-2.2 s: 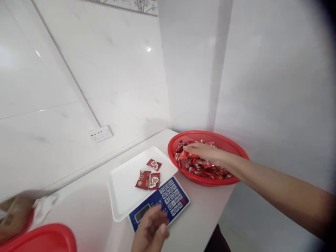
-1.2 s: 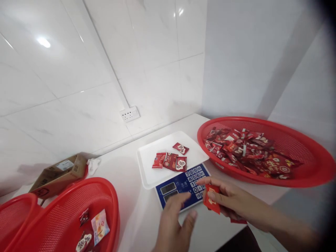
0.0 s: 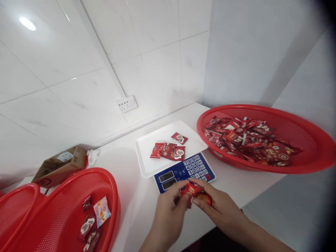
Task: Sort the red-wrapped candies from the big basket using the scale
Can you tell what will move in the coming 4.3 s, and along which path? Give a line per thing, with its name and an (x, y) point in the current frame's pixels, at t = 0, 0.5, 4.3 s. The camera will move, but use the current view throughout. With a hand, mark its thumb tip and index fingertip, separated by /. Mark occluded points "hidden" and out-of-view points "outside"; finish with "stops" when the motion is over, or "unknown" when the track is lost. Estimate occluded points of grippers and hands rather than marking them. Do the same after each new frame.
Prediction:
orange-red candy packet: (192, 189) hidden (142, 160)
left hand: (186, 191)/(187, 180) (158, 149)/(157, 145) (152, 226)/(155, 215)
right hand: (193, 196)/(187, 181) (208, 195)/(200, 184) (213, 138)/(211, 135)

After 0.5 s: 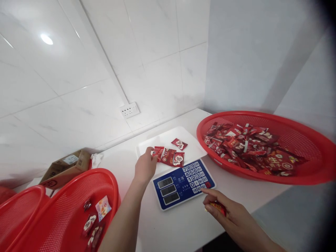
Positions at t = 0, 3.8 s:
left hand: (156, 155)/(156, 150) (147, 232)/(152, 221)
right hand: (205, 203)/(198, 191) (210, 145)/(209, 142)

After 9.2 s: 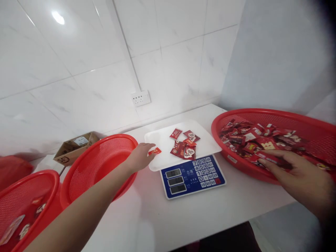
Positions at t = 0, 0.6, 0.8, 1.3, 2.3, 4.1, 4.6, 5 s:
orange-red candy packet: (154, 151) hidden hidden hidden hidden (103, 179) stops
red candy packet with black and white logo: (273, 160) (268, 160) (268, 161) (265, 162) (264, 161) hidden (195, 166) (176, 144)
left hand: (154, 153)/(156, 146) (169, 144)/(171, 140) (182, 149)/(174, 141) (202, 150)/(191, 138) (129, 146)/(129, 145) (148, 171)/(149, 159) (197, 168)/(194, 162) (166, 162)/(157, 151)
right hand: (262, 160)/(263, 153) (264, 160)/(259, 152) (264, 159)/(259, 152) (262, 160)/(257, 154) (261, 159)/(255, 155) unknown

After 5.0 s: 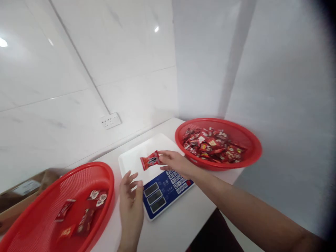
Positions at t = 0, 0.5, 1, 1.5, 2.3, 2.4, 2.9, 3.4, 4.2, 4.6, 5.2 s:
red and white patterned candy: hidden hidden hidden (199, 133) (146, 157) (145, 158) (157, 150) (161, 162) (160, 168) stops
small dark red and black candy: hidden hidden hidden hidden (146, 170) (144, 172) (144, 171) (130, 166) (116, 168) (116, 170) (119, 170)
small red candy with pale logo: hidden hidden hidden hidden (160, 162) (158, 164) (172, 153) (179, 155) (177, 159) stops
left hand: (141, 181)/(131, 172) (126, 169)/(118, 162) (129, 163)/(124, 157) (131, 164)/(130, 161) (151, 170)/(150, 165) (149, 170)/(149, 167) (142, 168)/(143, 168) (128, 165)/(131, 162) (116, 165)/(120, 165) (121, 167)/(120, 166) (117, 167)/(123, 164)
right hand: (158, 158)/(156, 155) (206, 160)/(197, 153) (207, 158)/(198, 150) (200, 140)/(199, 133) (149, 167)/(146, 159) (147, 169)/(143, 161) (161, 151)/(161, 153) (164, 157)/(168, 155) (163, 163)/(166, 159) stops

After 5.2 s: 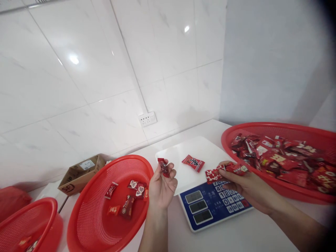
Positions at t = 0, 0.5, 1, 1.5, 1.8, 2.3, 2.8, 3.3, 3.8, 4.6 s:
red and white patterned candy: (213, 175) (213, 175) (210, 174) (197, 173) (186, 170) (177, 164) (176, 160) stops
small dark red and black candy: (164, 167) (167, 169) (168, 170) (172, 172) (176, 172) (171, 171) (177, 170) (187, 172) (189, 172) (184, 170)
small red candy with pale logo: (240, 169) (240, 169) (236, 168) (220, 164) (208, 162) (212, 155) (213, 165) (213, 165) (212, 162) (197, 174)
small red and gold candy: hidden hidden hidden hidden hidden (206, 155) (203, 149) (196, 151) stops
left hand: (162, 163)/(167, 162) (157, 160)/(171, 160) (160, 161)/(174, 161) (163, 161)/(178, 162) (187, 172)/(183, 165) (179, 169)/(172, 160) (180, 172)/(181, 166) (187, 174)/(186, 162) (188, 174)/(188, 164) (189, 172)/(191, 179)
right hand: (219, 170)/(219, 166) (219, 170)/(220, 167) (217, 169)/(218, 166) (202, 166)/(203, 165) (193, 165)/(192, 164) (200, 160)/(201, 151) (208, 156)/(201, 141) (225, 157)/(217, 146) (213, 165)/(206, 156) (200, 175)/(197, 166)

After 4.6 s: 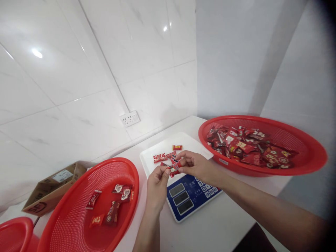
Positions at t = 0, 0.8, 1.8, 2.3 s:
small dark red and black candy: (165, 167) (168, 168) (171, 165) (172, 165)
small red candy with pale logo: (175, 169) (188, 157) (192, 153) (192, 153)
left hand: (169, 168)/(172, 174) (161, 165)/(160, 162) (168, 165)/(164, 163) (170, 166)/(165, 164)
right hand: (178, 170)/(176, 161) (193, 155)/(188, 150) (252, 151)/(245, 148) (249, 146)/(249, 145)

